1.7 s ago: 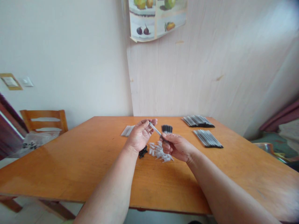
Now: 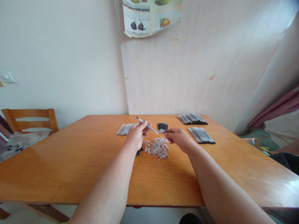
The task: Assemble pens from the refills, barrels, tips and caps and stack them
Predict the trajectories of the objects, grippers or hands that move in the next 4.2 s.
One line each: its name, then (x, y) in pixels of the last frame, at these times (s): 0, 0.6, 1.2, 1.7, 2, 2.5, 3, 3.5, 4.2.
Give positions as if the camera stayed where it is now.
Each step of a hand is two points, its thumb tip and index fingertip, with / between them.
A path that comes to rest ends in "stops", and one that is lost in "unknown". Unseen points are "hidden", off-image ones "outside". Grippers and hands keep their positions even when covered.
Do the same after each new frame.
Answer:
translucent pen with black end cap: (148, 126) (145, 125) (147, 125) (148, 125) (149, 126) (150, 125) (149, 124) (157, 128) (170, 122)
left hand: (148, 122)/(148, 123) (146, 121)/(145, 123) (148, 122)/(146, 123) (149, 123)/(148, 125) (151, 123)/(149, 125) (151, 123)/(150, 125) (151, 123)/(151, 122) (155, 131)/(157, 129) (153, 129)/(152, 122)
right hand: (165, 136)/(165, 135) (162, 132)/(163, 133) (161, 132)/(161, 133) (161, 131)/(162, 132) (162, 130)/(164, 132) (163, 129)/(164, 131) (162, 128)/(161, 132) (164, 128)/(163, 129) (178, 125)/(179, 129)

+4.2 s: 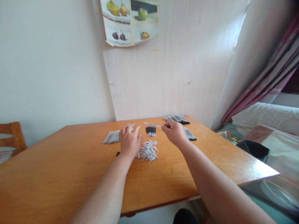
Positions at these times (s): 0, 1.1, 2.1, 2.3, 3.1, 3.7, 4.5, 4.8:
translucent pen with black end cap: (157, 126) (192, 133) (190, 132) (190, 132) hidden hidden hidden hidden
left hand: (141, 134)/(140, 127) (139, 133)/(138, 129) (139, 133)/(137, 129) (138, 132)/(137, 128) (120, 130)/(121, 129) (116, 136)/(116, 135) (121, 142)/(120, 141) (118, 140)/(117, 139)
right hand: (164, 128)/(165, 131) (197, 134)/(196, 136) (196, 136)/(195, 141) (196, 136)/(195, 140) (174, 132)/(173, 135) (158, 136)/(157, 138) (160, 135)/(159, 137) (161, 135)/(159, 137)

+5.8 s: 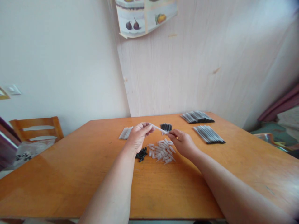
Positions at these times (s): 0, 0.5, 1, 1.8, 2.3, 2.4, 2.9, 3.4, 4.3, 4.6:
translucent pen barrel: (159, 129) (145, 128) (142, 130) (143, 131) (143, 131) (142, 130) (142, 127) (142, 127) (135, 126) (135, 127)
black ink refill: hidden hidden hidden (172, 129) (169, 121) (166, 122) (155, 129) (154, 129) (150, 126) (150, 126)
left hand: (152, 127)/(152, 127) (146, 122)/(147, 126) (143, 123)/(145, 127) (145, 124)/(146, 127) (145, 124)/(146, 127) (146, 125)/(146, 127) (149, 124)/(148, 124) (148, 124)/(148, 123) (140, 123)/(140, 122) (141, 123)/(141, 122)
right hand: (170, 135)/(168, 137) (177, 133)/(177, 136) (176, 134)/(177, 136) (173, 133)/(175, 133) (172, 127)/(172, 130) (169, 128)/(169, 130) (160, 135)/(161, 136) (160, 135)/(160, 136) (160, 136)/(160, 134) (158, 134)/(157, 133)

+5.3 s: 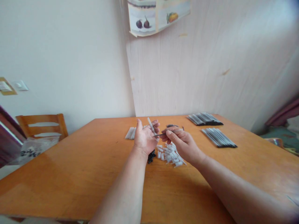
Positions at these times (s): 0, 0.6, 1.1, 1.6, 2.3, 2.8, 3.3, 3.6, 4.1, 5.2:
translucent pen barrel: (152, 128) (154, 128) (153, 128) (155, 130) (161, 132) (162, 133) (162, 134) (163, 133) (164, 134) (155, 127)
black ink refill: (162, 134) (161, 136) (169, 129) (178, 124) (182, 124) (181, 125) (181, 126) (177, 128) (175, 131) hidden
left hand: (139, 120)/(156, 122) (136, 119)/(157, 122) (140, 119)/(157, 121) (155, 122)/(161, 127) (165, 133)/(167, 134) (166, 135)/(168, 135) (165, 135)/(168, 135) (167, 135)/(170, 136) (167, 135)/(169, 137) (158, 129)/(160, 130)
right hand: (169, 133)/(163, 136) (166, 135)/(160, 139) (176, 124)/(173, 128) (185, 119)/(182, 124) (188, 118)/(184, 123) (184, 119)/(182, 125) (183, 120)/(182, 127) (178, 123)/(177, 130) (181, 122)/(177, 127) (173, 143)/(172, 144)

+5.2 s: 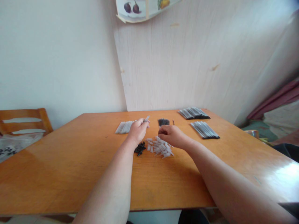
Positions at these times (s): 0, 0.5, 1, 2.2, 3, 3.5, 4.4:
translucent pen barrel: (145, 121) (141, 120) (141, 119) (152, 127) (153, 128) stops
small black end cap: hidden hidden (140, 151) (162, 123) (162, 124) stops
left hand: (147, 123)/(149, 124) (144, 121)/(146, 124) (144, 121)/(146, 123) (157, 128)/(157, 131) (158, 129)/(158, 133) stops
right hand: (161, 136)/(160, 137) (142, 156)/(139, 156) (145, 152)/(143, 152) (164, 124)/(163, 123) (164, 125)/(163, 124) (164, 125)/(163, 124) (162, 126)/(163, 127)

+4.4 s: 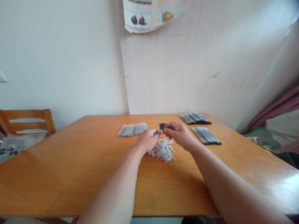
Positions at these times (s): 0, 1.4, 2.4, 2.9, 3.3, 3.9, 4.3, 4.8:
translucent pen barrel: (156, 133) (158, 132) (161, 131) (161, 132) (161, 133) (160, 133) (152, 126) (139, 127)
small black end cap: (163, 130) (165, 131) (166, 129) (165, 129) (167, 128) (166, 129) (155, 120) (138, 115)
left hand: (160, 134)/(160, 138) (161, 134)/(162, 137) (162, 132)/(162, 138) (164, 135)/(163, 137) (164, 132)/(164, 139) (166, 134)/(162, 137) (156, 127)/(154, 128) (141, 120)/(140, 122)
right hand: (165, 131)/(165, 131) (166, 125)/(167, 135) (166, 129)/(168, 133) (166, 128)/(170, 134) (167, 126)/(169, 132) (166, 127)/(168, 133) (165, 125)/(165, 131) (173, 137)/(173, 138)

